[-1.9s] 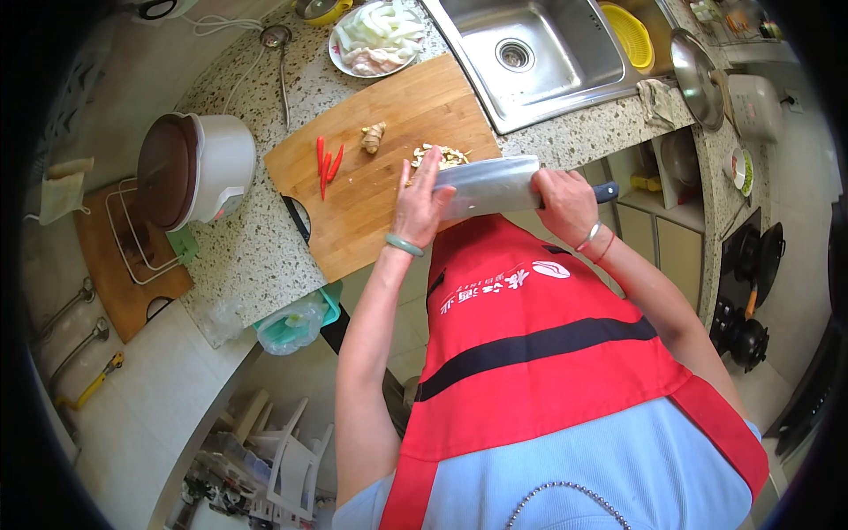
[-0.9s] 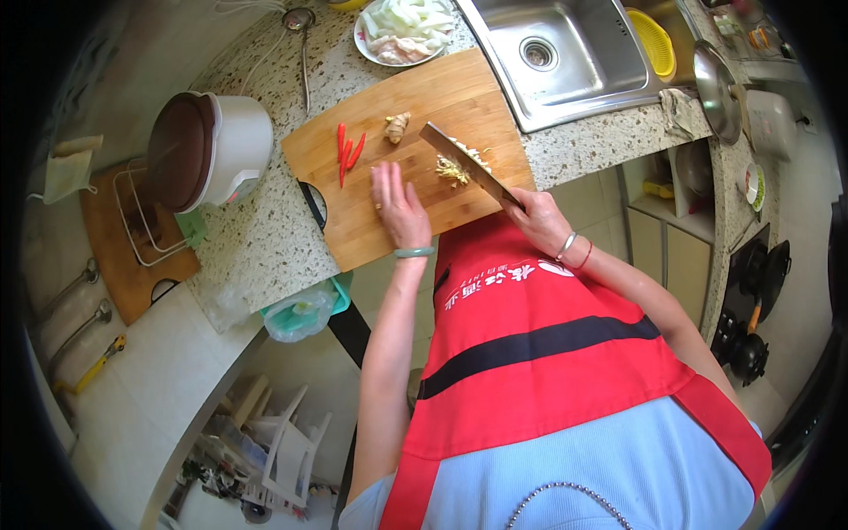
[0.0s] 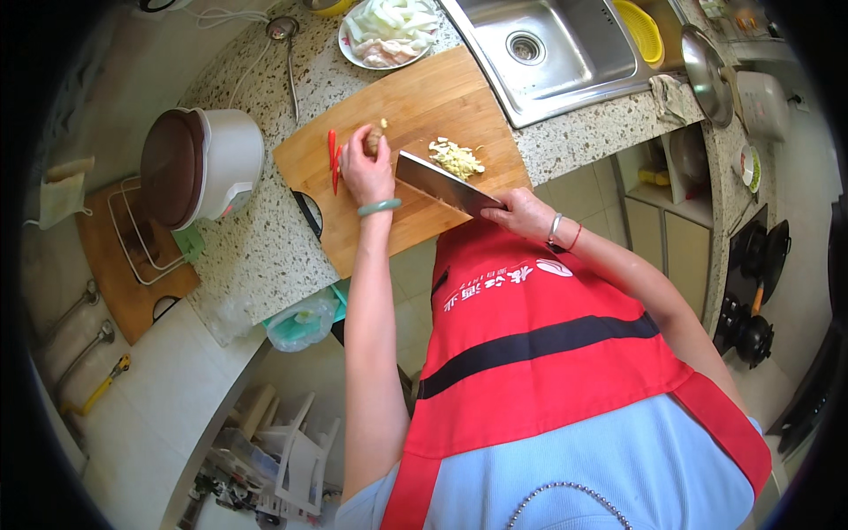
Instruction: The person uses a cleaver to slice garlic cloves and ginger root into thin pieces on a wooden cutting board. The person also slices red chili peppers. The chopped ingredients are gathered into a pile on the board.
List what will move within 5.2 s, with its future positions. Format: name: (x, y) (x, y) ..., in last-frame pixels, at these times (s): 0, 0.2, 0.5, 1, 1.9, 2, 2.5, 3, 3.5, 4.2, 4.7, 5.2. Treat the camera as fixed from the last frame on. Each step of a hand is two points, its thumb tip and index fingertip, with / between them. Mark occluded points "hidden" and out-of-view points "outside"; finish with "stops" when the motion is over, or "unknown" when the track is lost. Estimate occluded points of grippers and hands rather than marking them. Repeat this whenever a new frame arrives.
steel cleaver with black handle: (450, 187) (467, 166) (464, 168) (483, 157) (460, 186) (461, 186) (454, 185) (452, 183) (438, 185) (443, 179) (429, 167) (461, 139)
knob of ginger root: (375, 138) (394, 173) (427, 181) (428, 184) (430, 189) (431, 189) (431, 188) (430, 190) (431, 193) (431, 192) stops
left hand: (381, 139)/(368, 129) (400, 176)/(388, 165) (442, 193)/(437, 181) (456, 168)/(451, 165) (438, 184)/(433, 187) (439, 184)/(435, 189) (439, 187)/(434, 191) (440, 187)/(435, 191) (439, 190)/(434, 193) (440, 187)/(436, 190) (441, 195)/(431, 187) (438, 190)/(425, 179)
right hand: (485, 211)/(491, 213) (497, 198)/(504, 202) (495, 194)/(501, 196) (503, 186)/(518, 206) (500, 206)/(502, 203) (502, 209)/(504, 206) (494, 206)/(499, 205) (491, 205)/(500, 209) (487, 204)/(491, 205) (484, 199)/(495, 203) (474, 191)/(481, 187) (495, 171)/(500, 172)

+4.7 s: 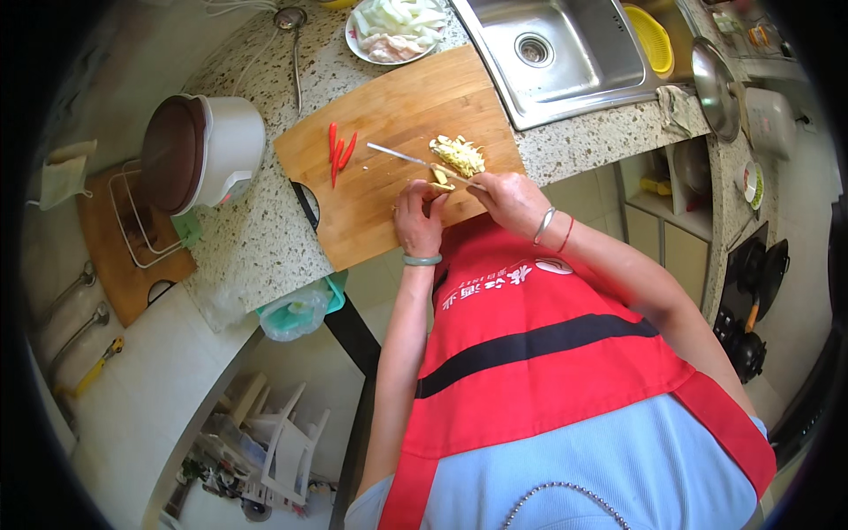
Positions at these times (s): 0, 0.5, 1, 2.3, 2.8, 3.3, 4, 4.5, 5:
steel cleaver with black handle: (428, 166) (463, 140) (453, 166) (433, 176) (435, 172) (444, 178) (424, 193) (420, 205) (418, 204)
knob of ginger root: (436, 189) (432, 184) (432, 186) (425, 185) (413, 192) (408, 192) (400, 201) (403, 207) (403, 210)
left hand: (439, 193)/(429, 185) (437, 189)/(424, 177) (437, 190)/(421, 179) (434, 187)/(428, 187) (420, 197)/(410, 188) (409, 198)/(401, 191) (405, 202)/(396, 198) (401, 205)/(395, 207) (403, 207)/(396, 212)
right hand: (472, 192)/(480, 188) (494, 172)/(500, 174) (494, 194)/(500, 195) (473, 199)/(480, 199) (472, 195)/(479, 196) (479, 203)/(484, 204) (464, 217)/(474, 219) (462, 224)/(472, 225) (461, 227)/(470, 228)

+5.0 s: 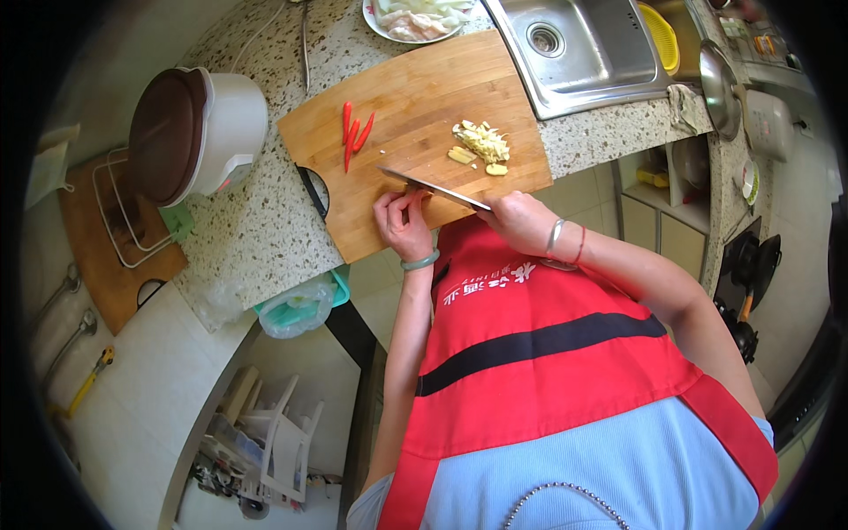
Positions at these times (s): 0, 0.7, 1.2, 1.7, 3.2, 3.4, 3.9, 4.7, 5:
steel cleaver with black handle: (439, 191) (439, 191) (420, 198) (444, 185) (436, 117) (436, 117) (445, 119) (478, 137) (471, 154)
knob of ginger root: (417, 196) (418, 196) (406, 209) hidden outside outside hidden hidden hidden
left hand: (417, 193)/(411, 198) (416, 194)/(412, 197) (413, 200)/(405, 200) (405, 206)/(387, 201) outside outside (409, 79)/(403, 74) (381, 146)/(380, 140) (419, 181)/(411, 167)
right hand: (482, 215)/(490, 217) (483, 211)/(492, 215) (473, 209)/(472, 203) (488, 189)/(475, 162) outside outside (511, 94)/(504, 84) (532, 158)/(548, 148) (513, 192)/(521, 188)

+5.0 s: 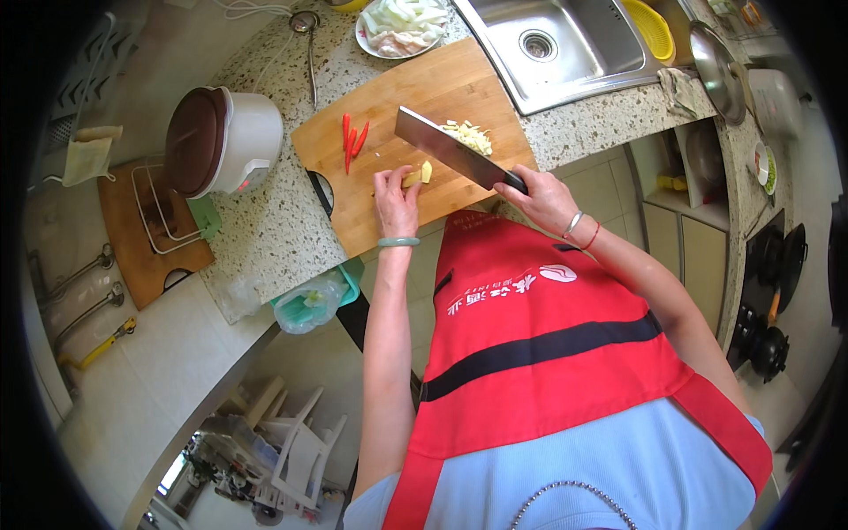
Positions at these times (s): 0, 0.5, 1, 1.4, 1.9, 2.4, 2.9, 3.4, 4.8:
steel cleaver with black handle: (457, 154) (450, 165) (460, 158) (460, 165) (446, 196) (454, 198) (452, 203) (449, 195) (441, 203)
ginger slices cut into thin strips: (417, 175) (417, 176) (410, 181) (413, 189) (407, 194) (410, 190) (412, 189) (409, 189) (414, 184)
left hand: (418, 185)/(410, 172) (410, 181)/(401, 173) (429, 188)/(426, 180) (416, 193)/(411, 180) (415, 192)/(407, 195) stops
right hand: (499, 186)/(510, 184) (499, 202)/(503, 190) (490, 194)/(497, 198) (489, 198)/(498, 202) (485, 213)/(494, 212) (489, 218)/(500, 217) (496, 224)/(500, 223) (489, 219)/(495, 221) (484, 222)/(494, 222)

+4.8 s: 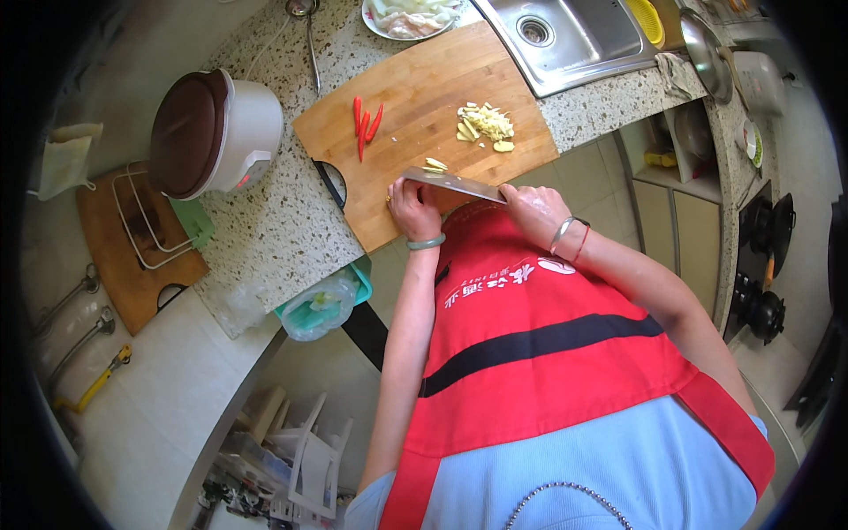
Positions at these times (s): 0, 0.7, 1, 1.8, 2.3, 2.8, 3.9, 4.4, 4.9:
steel cleaver with black handle: (460, 185) (457, 186) (466, 181) (489, 185) (504, 172) (475, 188) (451, 43) (474, 40) (494, 57)
ginger slices cut into thin strips: (433, 167) (433, 167) (432, 166) (440, 167) (430, 168) (427, 160) outside outside (402, 1)
left hand: (425, 179)/(421, 181) (425, 178)/(421, 181) (426, 176)/(421, 177) (426, 171)/(420, 160) (426, 180)/(418, 157) (422, 167)/(414, 158) (404, 9)/(404, 2) outside (407, 23)/(406, 18)
right hand: (505, 203)/(514, 202) (508, 203)/(509, 202) (506, 205)/(516, 208) (535, 192)/(521, 166) (526, 202)/(530, 212) (494, 212)/(500, 224) (455, 68)/(465, 81) (481, 70)/(489, 82) (498, 88)/(508, 102)

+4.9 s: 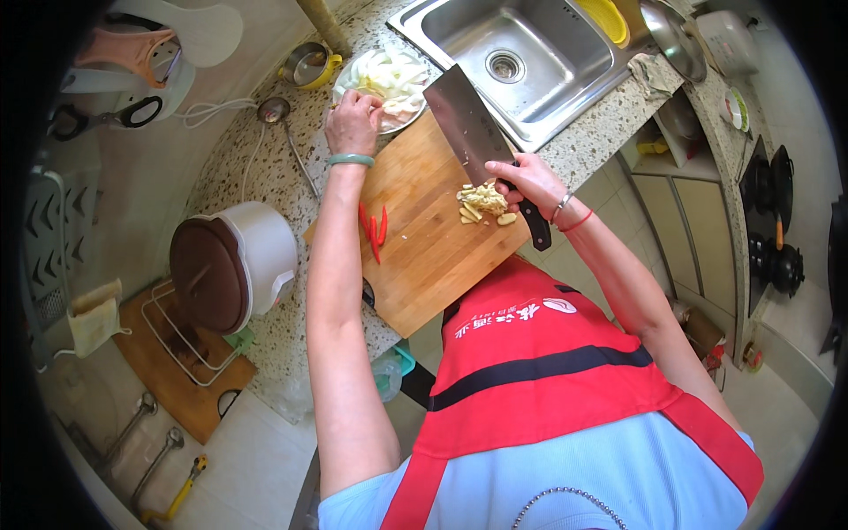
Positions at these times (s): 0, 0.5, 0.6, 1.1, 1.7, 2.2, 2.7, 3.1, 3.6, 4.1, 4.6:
steel cleaver with black handle: (476, 132) (478, 138) (484, 136) (505, 172) (515, 195) (516, 193) (513, 209) (507, 220) (513, 221) (511, 223) (504, 221)
left hand: (381, 109)/(378, 103) (358, 92)/(356, 88) (359, 106)/(357, 102) (482, 229)/(472, 221) (506, 218)/(501, 218) (465, 213)/(463, 214) (466, 213)/(459, 208) (463, 220)/(452, 214) (471, 221)/(464, 211) (475, 223)/(461, 216) (474, 222)/(467, 224)
right hand: (487, 165)/(500, 175) (493, 173)/(502, 185) (499, 174)/(509, 189) (533, 207)/(540, 217) (549, 223)/(549, 225) (549, 225)/(550, 228) (547, 239)/(547, 239) (545, 243)/(541, 241) (550, 247)/(548, 246) (549, 247)/(546, 245) (544, 243)/(542, 239)

